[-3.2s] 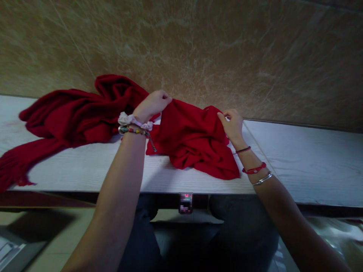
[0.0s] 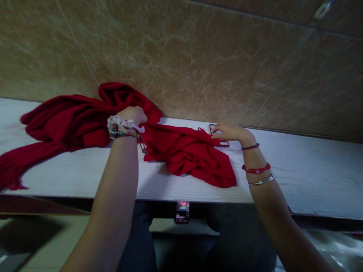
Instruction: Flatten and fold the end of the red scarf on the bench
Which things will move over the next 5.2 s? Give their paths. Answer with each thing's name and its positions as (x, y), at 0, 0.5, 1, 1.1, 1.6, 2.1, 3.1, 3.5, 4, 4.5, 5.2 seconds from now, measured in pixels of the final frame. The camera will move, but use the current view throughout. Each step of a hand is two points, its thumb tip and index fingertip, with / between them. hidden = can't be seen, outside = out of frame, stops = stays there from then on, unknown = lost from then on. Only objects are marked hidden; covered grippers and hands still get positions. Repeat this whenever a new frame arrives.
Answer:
red fringed scarf: hidden (189, 152) (189, 152) (189, 152) (191, 152) (193, 153) (189, 145) (185, 141) (185, 138) (190, 149) (187, 141)
right hand: (212, 137)/(212, 136) (208, 144)/(218, 147) (208, 146)/(216, 149) (207, 147)/(218, 150) (207, 125)/(205, 123) (202, 121)/(201, 120) (200, 124)/(200, 123) (192, 125)/(197, 113) (206, 121)/(205, 120) (198, 123)/(199, 124) (202, 120)/(202, 121)

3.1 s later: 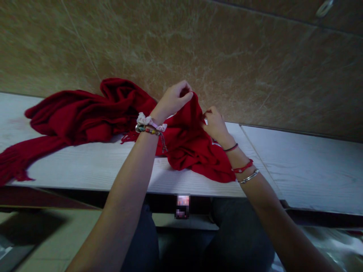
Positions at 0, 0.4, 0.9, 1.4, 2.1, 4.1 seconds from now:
red fringed scarf: (189, 141) (186, 137) (186, 134) (190, 145) (188, 137) (179, 138)
left hand: (192, 94)/(194, 94) (187, 85)/(187, 83) (169, 79)/(169, 81) unknown
right hand: (201, 121)/(201, 119) (193, 121)/(198, 109) (207, 118)/(206, 117) (200, 119)/(200, 120) (203, 116)/(203, 117) (203, 119)/(201, 119)

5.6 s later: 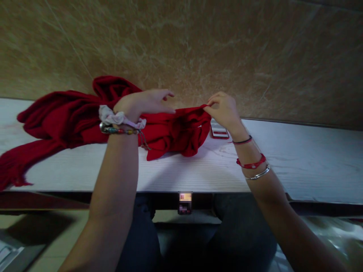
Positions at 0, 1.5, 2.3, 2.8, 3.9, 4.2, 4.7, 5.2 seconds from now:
red fringed scarf: (176, 132) (178, 123) (179, 114) (180, 126) (179, 132) (180, 131) (181, 131) (182, 129)
left hand: (173, 111)/(174, 97) (180, 80)/(183, 80) (171, 76)/(174, 77) (178, 90)/(181, 92) (188, 110)/(188, 109) (189, 106)/(190, 102) (193, 98)/(192, 99) (189, 95)/(190, 98)
right hand: (205, 105)/(204, 109) (195, 111)/(204, 119) (208, 104)/(206, 109) (201, 114)/(200, 114) (199, 109)/(197, 109) (200, 107)/(199, 108) (195, 119)/(194, 120) (201, 120)/(198, 118)

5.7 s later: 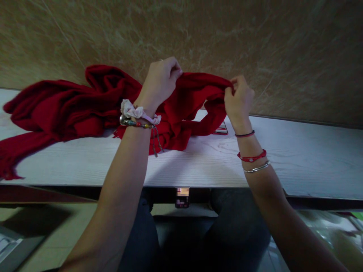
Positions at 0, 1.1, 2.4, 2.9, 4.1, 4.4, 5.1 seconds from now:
red fringed scarf: (180, 106) (179, 130) (179, 128) (179, 125) (184, 127) (186, 124) (172, 118)
left hand: (179, 73)/(183, 75) (197, 112)/(193, 106) (204, 102)/(204, 96) (191, 99)/(191, 99) (198, 107)/(202, 99) (191, 95)/(194, 96) (164, 74)/(165, 76)
right hand: (224, 89)/(220, 87) (205, 107)/(203, 108) (212, 94)/(213, 104) (213, 104)/(215, 110) (205, 105)/(210, 111) (210, 106)/(213, 111) (204, 106)/(205, 111)

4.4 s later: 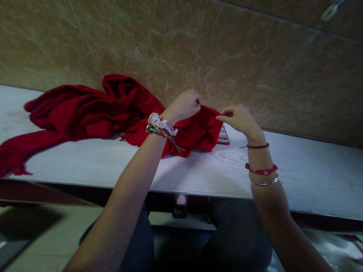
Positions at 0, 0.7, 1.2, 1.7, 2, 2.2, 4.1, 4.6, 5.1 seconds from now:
red fringed scarf: (192, 132) (179, 125) (185, 130) (184, 129) (180, 128) (178, 133) (183, 139) (186, 136) (176, 124)
left hand: (198, 106)/(201, 107) (176, 86)/(177, 88) (203, 99)/(206, 98) (201, 97)/(201, 99) (186, 98)/(184, 99) (187, 112)/(187, 105) (186, 114)/(185, 109) (197, 106)/(198, 107) (170, 85)/(168, 84)
right hand: (216, 117)/(217, 121) (210, 117)/(210, 121) (216, 105)/(212, 107) (199, 116)/(200, 116) (206, 115)/(205, 117) (204, 116)/(203, 117) (203, 120)/(202, 120) (207, 123)/(204, 122) (209, 118)/(208, 120)

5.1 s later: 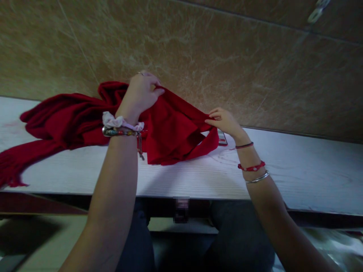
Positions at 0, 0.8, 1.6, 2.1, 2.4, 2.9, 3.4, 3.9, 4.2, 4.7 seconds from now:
red fringed scarf: (173, 128) (178, 140) (178, 135) (171, 132) (170, 124) (177, 122) (178, 120) (174, 123) (173, 129) (175, 127)
left hand: (165, 90)/(163, 89) (181, 119)/(181, 114) (189, 100)/(188, 103) (180, 86)/(180, 91) (165, 78)/(166, 81) (153, 72)/(154, 73) (147, 76)/(148, 79) (131, 80)/(131, 82) (164, 87)/(164, 94) (174, 83)/(175, 90)
right hand: (205, 121)/(205, 123) (203, 118)/(203, 120) (204, 121)/(202, 119) (192, 132)/(193, 130) (211, 118)/(208, 117) (207, 122)/(207, 123) (222, 119)/(221, 119) unknown

